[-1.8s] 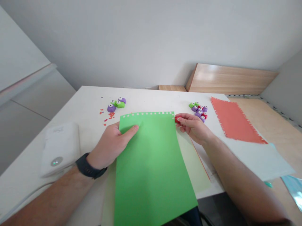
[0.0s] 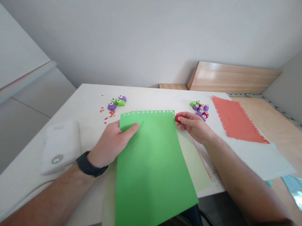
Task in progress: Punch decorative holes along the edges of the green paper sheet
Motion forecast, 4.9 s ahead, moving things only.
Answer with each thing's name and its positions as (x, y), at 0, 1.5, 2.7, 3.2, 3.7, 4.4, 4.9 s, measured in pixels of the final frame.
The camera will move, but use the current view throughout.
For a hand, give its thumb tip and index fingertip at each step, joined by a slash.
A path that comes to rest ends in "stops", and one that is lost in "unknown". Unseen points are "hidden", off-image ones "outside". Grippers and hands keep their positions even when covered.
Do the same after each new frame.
right hand: (178, 119)/(177, 117) (177, 122)/(175, 117) stops

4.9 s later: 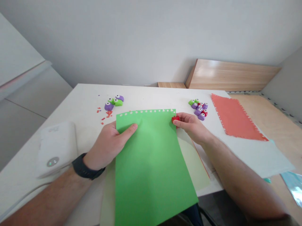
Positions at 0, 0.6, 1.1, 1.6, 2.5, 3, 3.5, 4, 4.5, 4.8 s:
green paper sheet: (152, 164) (151, 165) (151, 165) (150, 164) (150, 163) (151, 164) (150, 166) (151, 167) (151, 169) (154, 170)
red craft punch: (176, 119) (176, 119) (177, 118) (178, 117) hidden hidden (182, 123) (181, 125) stops
right hand: (173, 122)/(172, 119) (175, 119)/(174, 119) (176, 118)/(174, 117) (179, 115)/(176, 115) (176, 118)/(176, 118) (177, 118)/(178, 121) (173, 123)/(174, 125) (170, 127)/(172, 127) (171, 129)/(174, 129) (168, 129)/(170, 129)

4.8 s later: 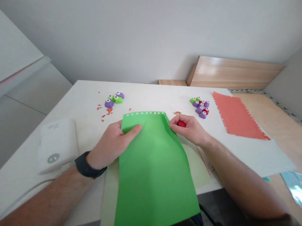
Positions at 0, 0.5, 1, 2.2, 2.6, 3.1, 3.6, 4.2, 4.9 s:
green paper sheet: (155, 168) (158, 171) (159, 179) (157, 181) (157, 182) (157, 181) (157, 174) (155, 173) (153, 171)
red craft punch: (182, 124) (172, 134) (167, 139) (165, 141) (166, 141) (167, 140) (191, 114) (189, 114) (194, 112)
left hand: (144, 127)/(143, 124) (150, 130)/(149, 128) (155, 131)/(151, 129) (152, 132)/(151, 133) (151, 132)/(152, 134) (151, 132)/(151, 134) (150, 131)/(149, 133) (147, 134)/(147, 132) (146, 129)/(145, 128)
right hand: (169, 127)/(171, 127) (164, 135)/(162, 136) (160, 138)/(158, 141) (159, 141)/(157, 143) (160, 141)/(158, 143) (160, 141)/(159, 143) (182, 113)/(182, 114) (183, 113)/(181, 114) (185, 108)/(186, 113)

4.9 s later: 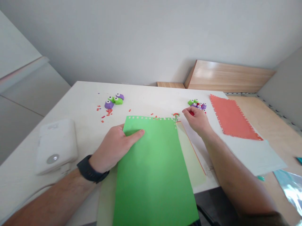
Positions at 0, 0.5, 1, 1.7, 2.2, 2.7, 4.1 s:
red craft punch: (192, 113) hidden hidden (187, 120) (185, 116) (202, 107) (192, 117)
right hand: (184, 110)/(184, 114) (179, 113)/(178, 120) (176, 119)/(179, 124) (184, 114)/(181, 116) (182, 115)/(181, 112) (195, 109)/(196, 106) (194, 115)/(192, 116)

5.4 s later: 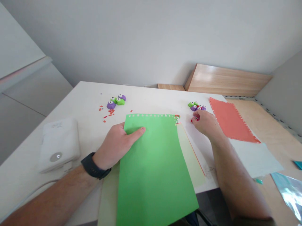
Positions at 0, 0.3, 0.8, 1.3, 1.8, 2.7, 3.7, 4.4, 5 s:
green paper sheet: (155, 168) (155, 169) (152, 175) (149, 179) (151, 179) (153, 169) (155, 161) stops
green craft punch: (120, 102) (120, 102) (120, 102) (119, 102) (123, 100) (181, 117) (178, 119) stops
left hand: (147, 127)/(144, 127) (146, 127)/(145, 126) (143, 132)/(146, 130) (140, 133)/(142, 135) (141, 133)/(144, 134) (145, 127)/(146, 125) (144, 125)/(142, 120) stops
right hand: (194, 118)/(193, 116) (194, 117)/(194, 113) (163, 109)/(164, 105) (120, 105)/(120, 100) (122, 103)/(124, 99) (181, 115)/(182, 114) (181, 117)/(178, 116) stops

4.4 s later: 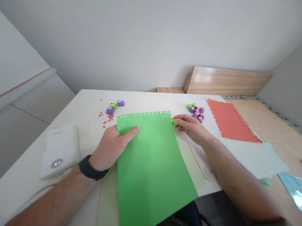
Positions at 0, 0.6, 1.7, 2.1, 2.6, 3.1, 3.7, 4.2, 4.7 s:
right hand: (176, 120)/(175, 119) (176, 121)/(174, 119) (176, 121)/(174, 118) (176, 123)/(174, 119) (175, 124)/(174, 119) (174, 125)/(173, 120) (173, 129)/(171, 122) stops

